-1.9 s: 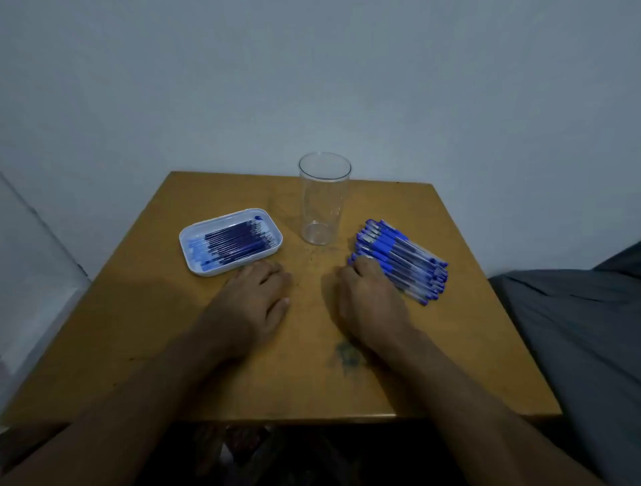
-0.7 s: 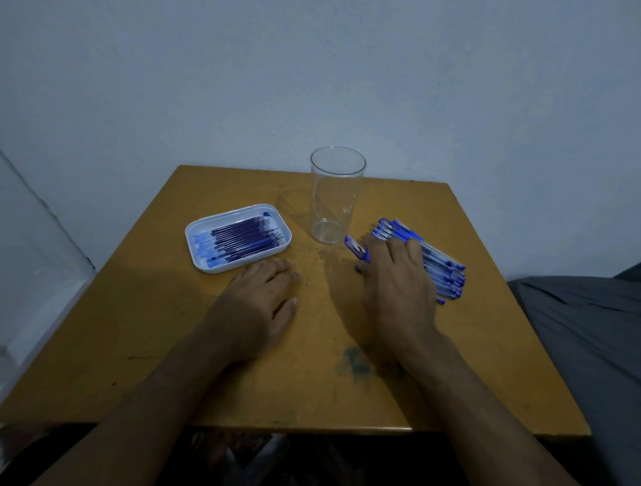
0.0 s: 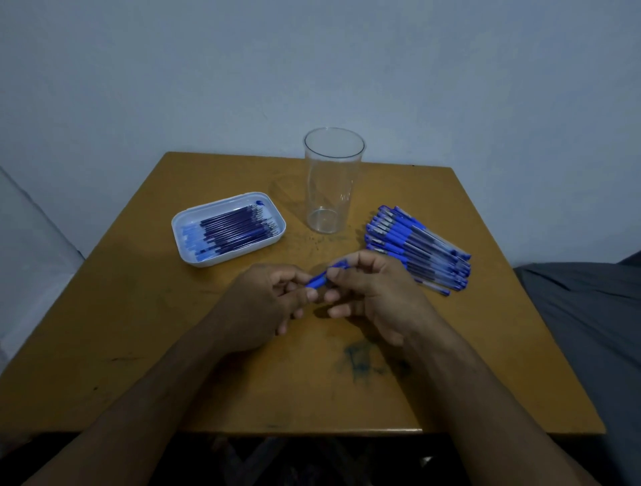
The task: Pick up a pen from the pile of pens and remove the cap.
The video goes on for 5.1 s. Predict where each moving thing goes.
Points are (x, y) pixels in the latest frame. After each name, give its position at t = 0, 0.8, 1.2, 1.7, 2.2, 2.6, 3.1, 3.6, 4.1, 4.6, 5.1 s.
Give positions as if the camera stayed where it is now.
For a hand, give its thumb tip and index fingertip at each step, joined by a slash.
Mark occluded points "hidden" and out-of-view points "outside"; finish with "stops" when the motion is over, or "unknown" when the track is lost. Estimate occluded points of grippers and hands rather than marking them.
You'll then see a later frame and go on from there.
clear pen with blue grip: (314, 284) (317, 286) (293, 263) (307, 281) (313, 293) (312, 288) (313, 287) (313, 287) (312, 283) (301, 263) (307, 266)
clear and blue pen cap: (340, 267) (359, 256) (343, 276) (329, 283) (322, 284) stops
silver pen tip cone: hidden (335, 277) (307, 246) (327, 268) (333, 286) (333, 280) (335, 275) (334, 281) (342, 265) hidden hidden
left hand: (316, 289)/(317, 284) (316, 287)/(319, 304) (291, 263)/(307, 258) (311, 288)/(314, 284) (317, 299)/(322, 289) (312, 292)/(319, 292) (313, 292)/(320, 290) (315, 292)/(320, 291) (313, 289)/(319, 290) (297, 263)/(307, 271) (300, 267)/(313, 281)
right hand: (329, 275)/(328, 274) (350, 255)/(352, 256) (341, 280)/(333, 267) (328, 282)/(327, 279) (332, 261)/(339, 291) (330, 281)/(328, 273) (329, 282)/(328, 265) (335, 274)/(336, 277) (344, 265)/(342, 262) (319, 298)/(324, 289) (327, 278)/(329, 268)

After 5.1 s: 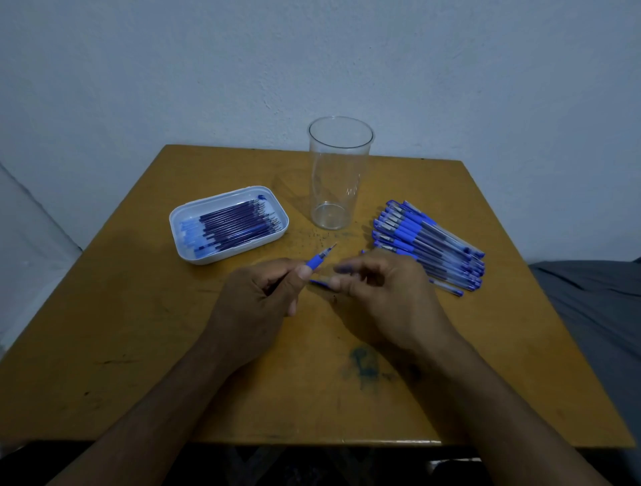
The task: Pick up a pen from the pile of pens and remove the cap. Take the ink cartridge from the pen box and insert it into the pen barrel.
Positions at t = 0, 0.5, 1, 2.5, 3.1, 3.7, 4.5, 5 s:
clear pen with blue grip: (311, 265) (317, 273) (310, 265) (310, 267) (276, 242) (117, 211) (152, 201) (280, 252)
dark blue ink refill: (330, 250) (345, 254) (395, 266) (385, 334) (382, 340) stops
left hand: (304, 265)/(318, 281) (313, 275)/(320, 289) (306, 266)/(317, 274) (306, 271)/(317, 271) (269, 248)/(284, 249) (109, 216)/(122, 217) (148, 209)/(160, 206) (279, 256)/(285, 260)
right hand: (333, 277)/(335, 266) (361, 243)/(350, 246) (407, 234)/(398, 241) (367, 298)/(378, 302) (346, 283)/(361, 273) (227, 234)/(220, 226) (223, 234)/(210, 231) (318, 220)/(316, 224)

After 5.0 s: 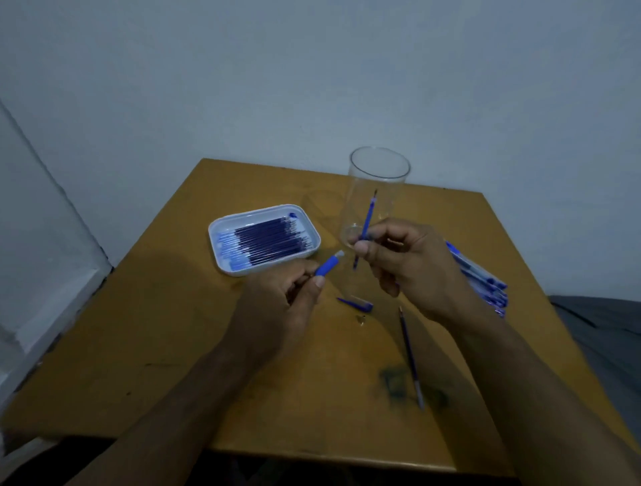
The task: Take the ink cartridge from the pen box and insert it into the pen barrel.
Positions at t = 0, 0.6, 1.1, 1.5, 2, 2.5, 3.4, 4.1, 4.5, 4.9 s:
clear pen with blue grip: (322, 271) (355, 298) (355, 295) (356, 294) (346, 283) (353, 292) (356, 296) stops
silver pen tip cone: (361, 320) (361, 320) (361, 320) (361, 320) (373, 296) (387, 271) (379, 283) stops
blue ink refill: (366, 228) (431, 257) (425, 255) (391, 275) (365, 265) (376, 278) hidden hidden hidden hidden
left hand: (321, 275)/(326, 279) (352, 303)/(365, 299) (351, 301)/(362, 295) (355, 301)/(361, 294) (345, 288)/(353, 283) (349, 300)/(358, 287) (352, 305)/(361, 284) (353, 305)/(362, 284) (355, 306)/(363, 283) (351, 305)/(359, 280)
right hand: (360, 244)/(357, 246) (422, 256)/(414, 266) (413, 256)/(403, 262) (393, 270)/(391, 283) (359, 317)/(355, 306) (398, 267)/(393, 265) (386, 274)/(385, 288) (385, 280)/(380, 278) (383, 278)/(381, 285) (379, 278)/(378, 286)

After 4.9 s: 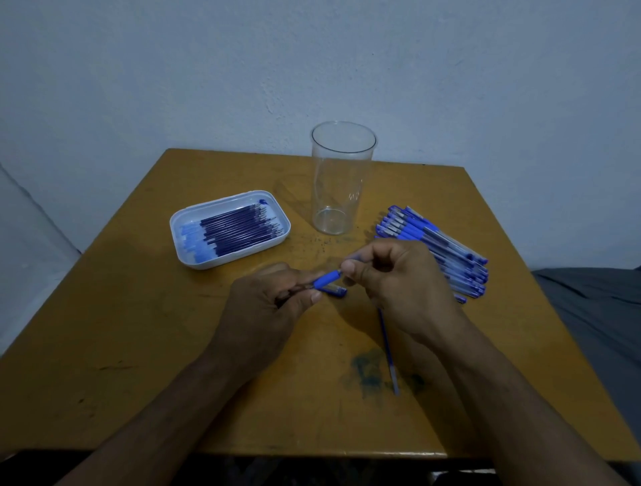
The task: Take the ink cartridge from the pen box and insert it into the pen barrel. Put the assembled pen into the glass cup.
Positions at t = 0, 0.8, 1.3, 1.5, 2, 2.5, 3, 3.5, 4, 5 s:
clear pen with blue grip: (320, 283) (296, 255) (314, 268) (320, 270) (319, 273) (332, 258) (410, 89) (345, 147) (344, 185) (342, 183)
clear and blue pen cap: (335, 291) (341, 267) (357, 244) (354, 249) (348, 259) (365, 235) (473, 24) (355, 105) (352, 152) (345, 143)
silver pen tip cone: (345, 270) (317, 231) (341, 252) hidden hidden hidden hidden hidden hidden hidden
clear pen with blue grip: hidden hidden hidden hidden hidden hidden (418, 279) (418, 279) (418, 279) (385, 263)
left hand: (318, 291)/(324, 264) (293, 264)/(299, 243) (308, 277)/(315, 250) (314, 280)/(318, 250) (311, 282)/(317, 257) (305, 282)/(312, 240) (331, 281)/(327, 248) stops
right hand: (344, 260)/(344, 269) (333, 266)/(333, 258) (367, 242)/(369, 230) (363, 247)/(363, 232) (355, 256)/(355, 241) (355, 241)/(368, 214) (441, 60)/(467, 6) (354, 109)/(348, 89) (358, 130)/(348, 127) (371, 261)/(370, 255)

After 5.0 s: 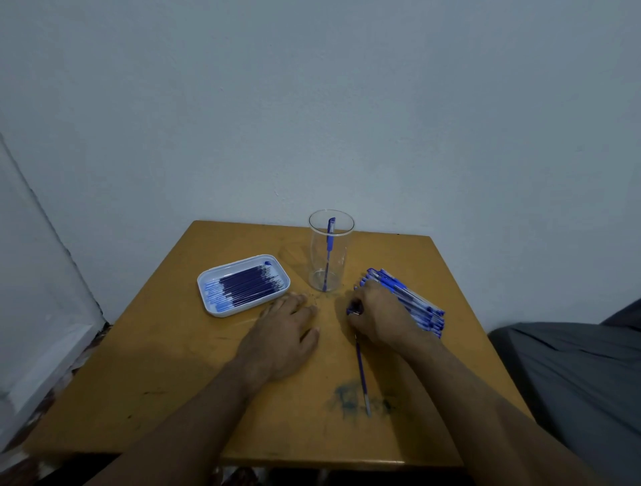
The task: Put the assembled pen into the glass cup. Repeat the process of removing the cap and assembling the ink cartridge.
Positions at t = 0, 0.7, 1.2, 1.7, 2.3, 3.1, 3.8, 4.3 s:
clear pen with blue grip: (360, 312) (310, 333) (315, 322) (312, 321) (299, 308) (311, 330) stops
clear and blue pen cap: (354, 309) (324, 296) (331, 310) (338, 301) (323, 323) (317, 321) stops
silver pen tip cone: hidden hidden hidden (324, 316) (307, 298) (324, 328) (327, 328) (328, 323)
left hand: (319, 327)/(316, 302) (317, 316)/(323, 325) (316, 326)/(318, 336) (310, 322)/(320, 330) (295, 311)/(304, 310) (313, 340)/(320, 331) (312, 339)/(317, 332) (311, 338)/(315, 332)
right hand: (352, 311)/(351, 306) (316, 295)/(319, 302) (327, 315)/(325, 315) (334, 301)/(336, 303) (326, 322)/(324, 323) (323, 322)/(324, 331) (328, 319)/(330, 330) (328, 328)/(321, 316)

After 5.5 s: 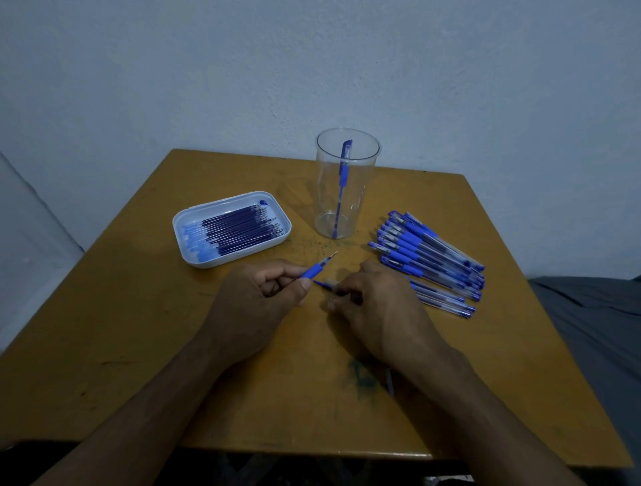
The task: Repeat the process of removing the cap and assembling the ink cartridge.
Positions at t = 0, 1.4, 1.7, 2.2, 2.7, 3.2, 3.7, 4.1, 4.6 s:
clear pen with blue grip: (309, 274) (317, 278) (318, 278) (317, 280) (317, 279) (232, 223) (134, 214) (145, 215) (248, 234)
dark blue ink refill: (329, 259) (367, 334) (358, 329) (375, 340) (375, 340) (349, 347) stops
left hand: (307, 280)/(316, 269) (316, 285)/(323, 273) (315, 286)/(322, 272) (316, 286)/(322, 272) (315, 286)/(322, 273) (228, 231)/(230, 226) (130, 216)/(136, 219) (142, 216)/(147, 218) (250, 242)/(251, 234)
right hand: (327, 297)/(329, 286) (357, 304)/(361, 285) (352, 300)/(348, 299) (359, 320)/(357, 299) (359, 322)/(357, 301) (302, 277)/(302, 262) (229, 242)/(227, 235) (230, 235)/(225, 230) (288, 240)/(278, 232)

